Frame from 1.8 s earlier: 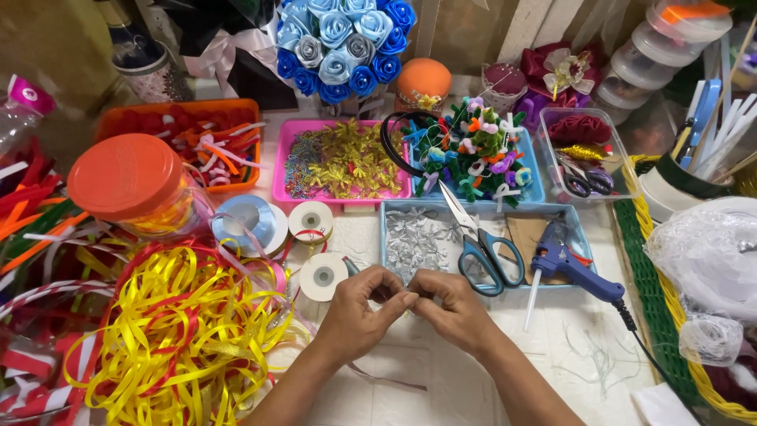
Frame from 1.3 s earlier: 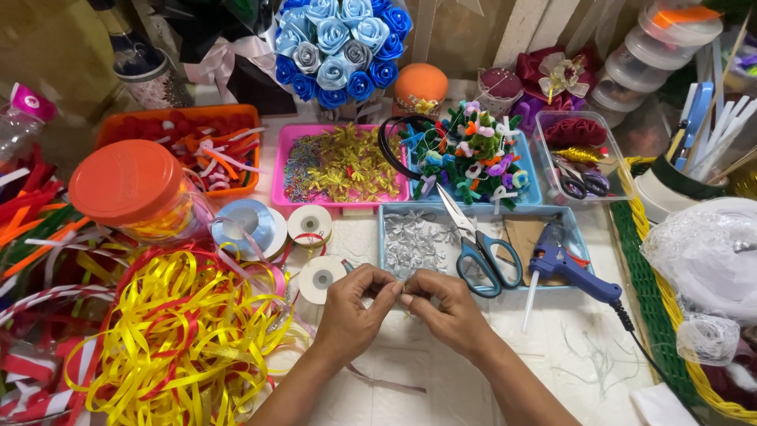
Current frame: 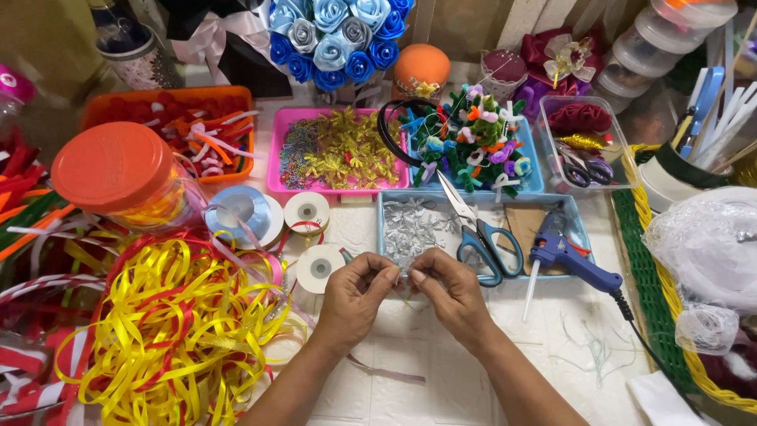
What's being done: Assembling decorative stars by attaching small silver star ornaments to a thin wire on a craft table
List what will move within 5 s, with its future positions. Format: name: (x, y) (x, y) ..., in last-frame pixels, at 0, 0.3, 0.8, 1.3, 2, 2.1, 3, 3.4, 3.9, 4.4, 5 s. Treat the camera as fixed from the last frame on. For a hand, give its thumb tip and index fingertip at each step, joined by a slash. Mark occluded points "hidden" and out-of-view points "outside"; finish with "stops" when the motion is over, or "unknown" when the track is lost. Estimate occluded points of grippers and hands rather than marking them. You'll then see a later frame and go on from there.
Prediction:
small silver star ornament on thin wire: (403, 276) (406, 273) (409, 274) (411, 274) (411, 281) (410, 275) (410, 283) (411, 283) (407, 282) (407, 283) (408, 292)
left hand: (394, 270)/(397, 275) (399, 272)/(401, 274) (405, 277)/(405, 273) (402, 277)/(403, 280) (405, 281)/(404, 292) (402, 275)/(402, 289) (400, 276)/(399, 290) (408, 282)/(406, 277) (402, 281)/(400, 283) (400, 281)/(399, 288) (408, 302)/(402, 308)
right hand: (413, 273)/(413, 279) (419, 267)/(408, 264) (419, 266)/(411, 267) (418, 266)/(415, 275) (421, 268)/(418, 276) (423, 266)/(415, 273) (419, 286)/(421, 297) (415, 283)/(412, 291) (411, 283)/(412, 294) (415, 278)/(409, 293) (415, 295)/(420, 307)

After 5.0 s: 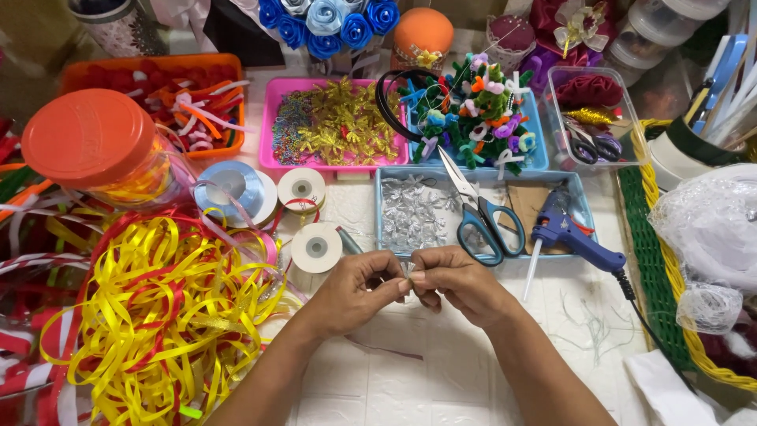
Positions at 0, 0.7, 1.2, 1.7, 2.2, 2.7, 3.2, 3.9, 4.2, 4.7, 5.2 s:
small silver star ornament on thin wire: (407, 272) (405, 266) (411, 271) (409, 269) (401, 256) (400, 254) (404, 264) (403, 260) (406, 264) stops
left hand: (407, 283)/(401, 289) (405, 281)/(401, 286) (409, 280)/(405, 283) (405, 265)/(403, 266) (399, 253)/(396, 261) (404, 257)/(401, 267) (406, 259)/(402, 271) (393, 246)/(400, 257) (402, 261)/(404, 265) (403, 269)/(403, 267) (406, 271)/(404, 271)
right hand: (414, 275)/(419, 287) (415, 258)/(415, 281) (414, 259)/(409, 264) (415, 253)/(410, 263) (408, 260)/(404, 248) (401, 267)/(402, 251) (410, 261)/(404, 265) (412, 259)/(411, 266) (417, 254)/(413, 263) (414, 257)/(403, 253) (422, 251)/(424, 262)

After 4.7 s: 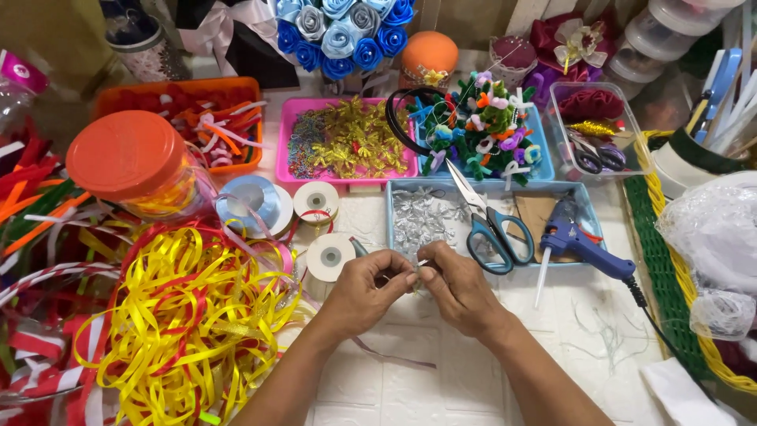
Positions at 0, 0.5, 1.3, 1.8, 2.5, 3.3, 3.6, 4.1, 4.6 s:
left hand: (414, 277)/(414, 275) (417, 279)/(415, 279) (418, 278)/(416, 280) (410, 270)/(412, 277) (413, 271)/(417, 265) (411, 269)/(419, 259) (414, 271)/(419, 264) (411, 269)/(415, 266) (409, 269)/(413, 267)
right hand: (424, 265)/(414, 262) (432, 259)/(434, 270) (429, 265)/(431, 278) (424, 274)/(429, 288) (424, 267)/(428, 272) (427, 265)/(432, 278) (424, 266)/(429, 280) stops

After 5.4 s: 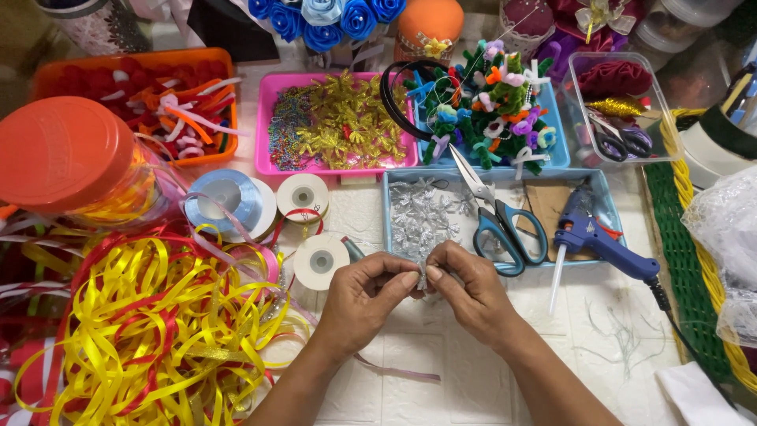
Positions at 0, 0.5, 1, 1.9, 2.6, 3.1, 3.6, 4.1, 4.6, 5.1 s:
left hand: (414, 278)/(419, 274) (409, 272)/(408, 269) (414, 276)/(412, 277) (410, 272)/(419, 265) (410, 275)/(410, 253) (404, 265)/(415, 280) (406, 268)/(411, 265) (401, 264)/(415, 257) (412, 274)/(417, 275) (412, 273)/(414, 276)
right hand: (429, 268)/(432, 283) (433, 269)/(425, 272) (430, 271)/(425, 272) (435, 263)/(434, 272) (429, 267)/(426, 269) (435, 271)/(427, 268) (441, 263)/(434, 255) (428, 267)/(429, 275) stops

